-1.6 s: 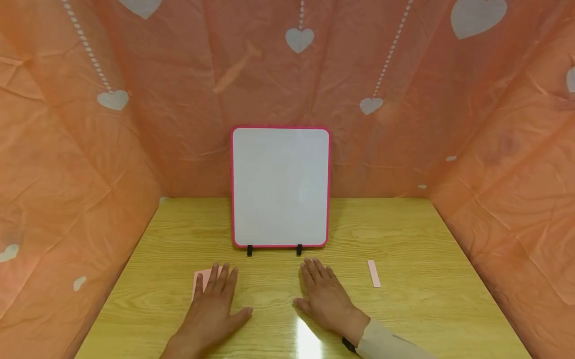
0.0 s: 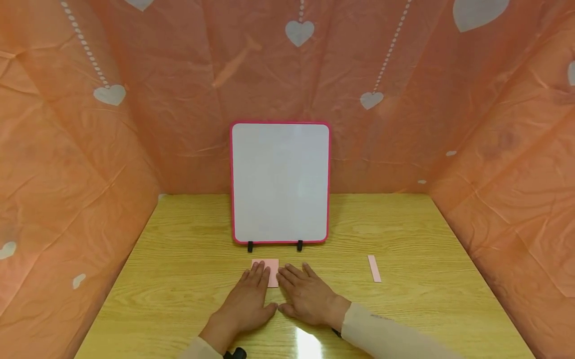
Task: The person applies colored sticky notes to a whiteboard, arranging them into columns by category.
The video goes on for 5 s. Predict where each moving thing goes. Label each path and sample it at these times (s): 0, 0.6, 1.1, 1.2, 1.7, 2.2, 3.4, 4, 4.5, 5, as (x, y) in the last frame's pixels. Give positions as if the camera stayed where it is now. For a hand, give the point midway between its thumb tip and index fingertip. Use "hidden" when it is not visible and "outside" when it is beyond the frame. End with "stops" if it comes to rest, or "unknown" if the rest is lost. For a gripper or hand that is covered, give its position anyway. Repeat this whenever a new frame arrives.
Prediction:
square pink sticky note pad: (266, 273) (281, 276) (280, 276) (279, 276) (278, 277) hidden hidden (277, 286) stops
left hand: (269, 287) (282, 294) (271, 289) stops
right hand: (274, 291) (287, 288) (285, 287) (284, 287) (280, 289) (279, 288) (280, 286) (283, 283) stops

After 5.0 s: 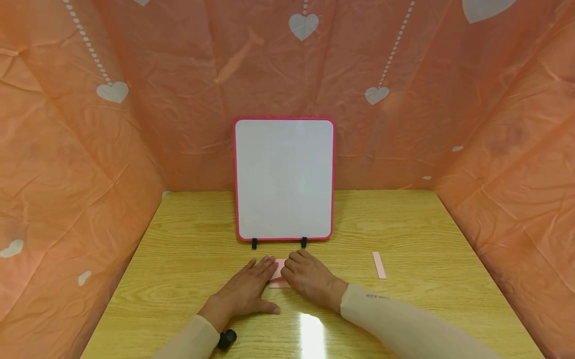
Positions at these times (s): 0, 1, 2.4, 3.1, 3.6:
pink sticky note: (279, 268) (278, 269) (277, 260) (279, 252) (282, 226)
left hand: (276, 286) (272, 288) (275, 308) unknown
right hand: (286, 276) (285, 274) (285, 255) (288, 248) (286, 230)

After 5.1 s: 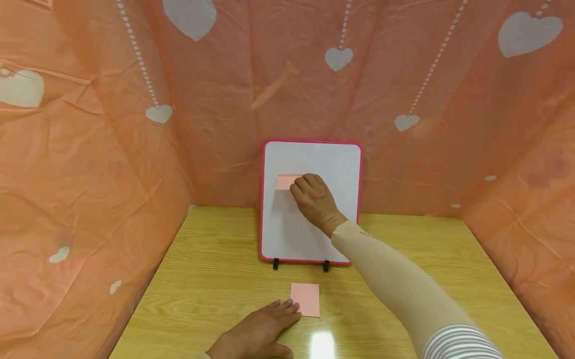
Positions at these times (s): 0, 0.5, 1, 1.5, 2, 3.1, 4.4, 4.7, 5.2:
pink sticky note: (287, 182) (286, 185) (287, 188) (286, 189) (287, 190) (285, 193) (287, 193) (287, 193) (293, 194)
right hand: (293, 188) (293, 192) (291, 195) (290, 197) (289, 198) (287, 195) (289, 197) stops

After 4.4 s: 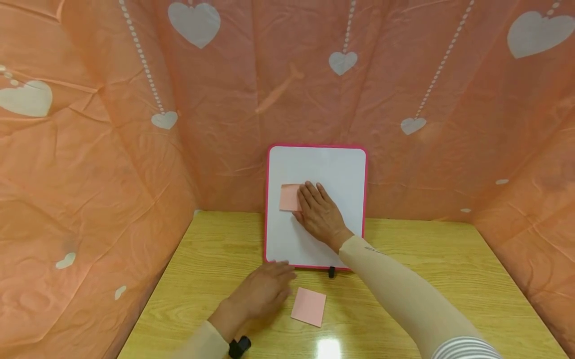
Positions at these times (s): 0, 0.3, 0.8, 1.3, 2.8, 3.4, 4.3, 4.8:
left hand: (290, 282) (282, 224) (290, 209) (283, 208) (287, 205) unknown
right hand: (294, 201) (294, 203) (296, 204) (301, 203) (302, 203) (288, 200) (300, 216) (303, 219)

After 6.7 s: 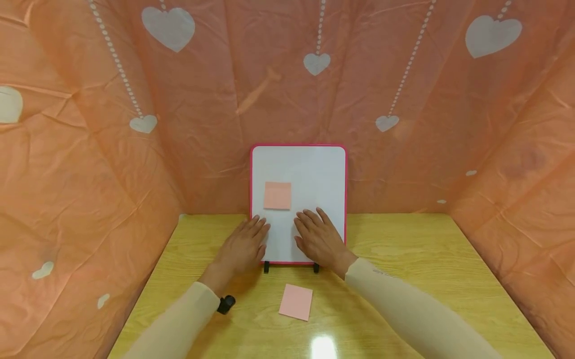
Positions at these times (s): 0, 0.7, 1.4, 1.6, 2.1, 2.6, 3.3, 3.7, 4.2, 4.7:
left hand: (264, 237) (273, 289) (287, 323) (288, 322) (288, 317) unknown
right hand: (292, 229) (307, 277) (307, 300) (306, 299) (301, 304) (298, 316) (298, 314) (298, 314) (301, 309) (299, 308)

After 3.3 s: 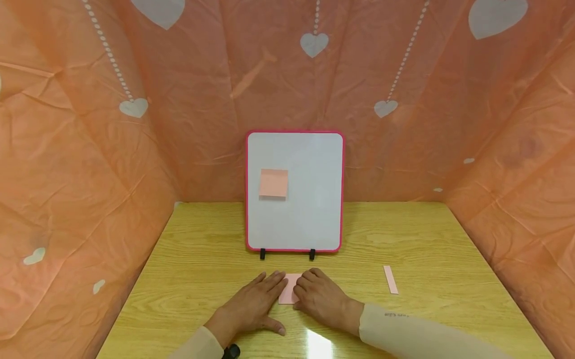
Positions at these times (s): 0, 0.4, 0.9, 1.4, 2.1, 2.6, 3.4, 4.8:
right hand: (294, 301) (294, 301) (296, 295) (294, 295) (294, 290) (294, 291) (293, 294) (297, 281)

